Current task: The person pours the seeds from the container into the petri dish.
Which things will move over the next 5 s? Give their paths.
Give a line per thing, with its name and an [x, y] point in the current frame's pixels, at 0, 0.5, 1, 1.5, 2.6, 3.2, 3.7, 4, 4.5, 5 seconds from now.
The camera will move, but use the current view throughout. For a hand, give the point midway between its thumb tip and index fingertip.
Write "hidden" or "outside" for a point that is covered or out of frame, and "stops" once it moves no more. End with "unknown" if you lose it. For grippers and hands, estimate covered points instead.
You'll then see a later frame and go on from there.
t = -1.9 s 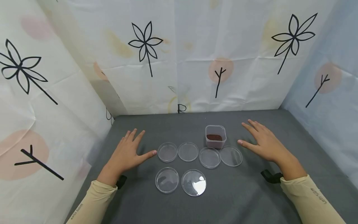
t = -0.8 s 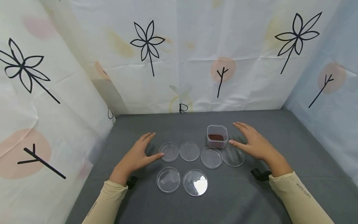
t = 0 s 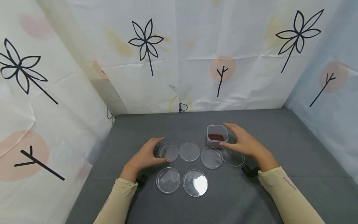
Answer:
clear square plastic seed container: [217, 136] [217, 136] [217, 136] [215, 134] [181, 136] [173, 139] stops
right hand: [222, 134] [219, 134] [219, 134] [216, 132] [181, 136] [173, 139] stops

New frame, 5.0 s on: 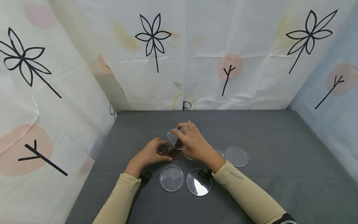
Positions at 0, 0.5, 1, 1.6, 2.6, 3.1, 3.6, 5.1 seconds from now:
clear square plastic seed container: [176, 139] [188, 131] [215, 125] [222, 129] stops
clear round petri dish lid: [192, 152] [192, 152] [192, 152] [192, 152] [192, 152] [192, 152] [193, 150] [190, 145]
right hand: [177, 139] [190, 130] [216, 124] [223, 127] [206, 126] [193, 148] [195, 152] [185, 144]

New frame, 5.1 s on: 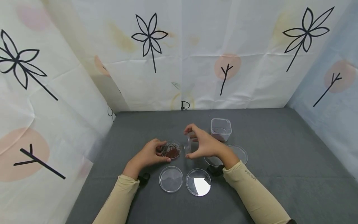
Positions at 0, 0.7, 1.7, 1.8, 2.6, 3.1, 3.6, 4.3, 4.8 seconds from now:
clear round petri dish lid: [188, 145] [178, 149] [170, 150] [170, 150] [171, 149] stops
left hand: [168, 151] [168, 151] [167, 151] [167, 151] [167, 151] [167, 150] [180, 149] [214, 154] [214, 155]
right hand: [184, 144] [178, 152] [168, 153] [168, 153] [176, 150] [210, 133] [224, 129] stops

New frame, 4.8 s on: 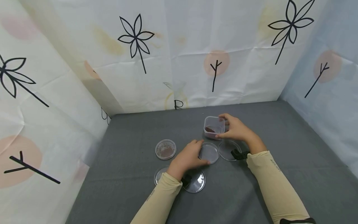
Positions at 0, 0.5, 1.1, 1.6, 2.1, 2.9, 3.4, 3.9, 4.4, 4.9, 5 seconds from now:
clear square plastic seed container: [214, 127] [215, 129] [212, 131] [209, 134] [208, 136] [206, 138] [206, 138] [207, 137] [216, 128] [219, 127] [219, 127]
right hand: [216, 126] [218, 129] [214, 130] [212, 134] [210, 136] [206, 138] [207, 138] [208, 137] [217, 127] [223, 125] [222, 125]

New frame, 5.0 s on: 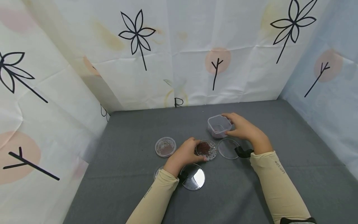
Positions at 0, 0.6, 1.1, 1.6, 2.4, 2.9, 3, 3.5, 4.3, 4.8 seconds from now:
clear round petri dish lid: [229, 149] [229, 149] [228, 149] [227, 150] [226, 148] [223, 146] [222, 146] [216, 147] [210, 149] [207, 150]
right hand: [223, 123] [225, 138] [228, 145] [232, 151] [230, 149] [223, 145] [222, 145] [216, 149] [212, 152] [211, 152]

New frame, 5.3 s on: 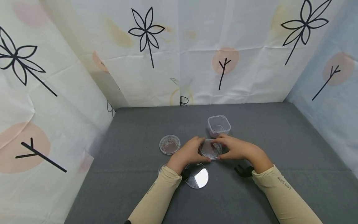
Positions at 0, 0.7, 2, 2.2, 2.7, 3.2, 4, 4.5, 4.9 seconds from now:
left hand: [208, 150] [208, 150] [209, 150] [209, 150] [208, 149] [206, 151] [179, 164] [173, 171] [172, 175]

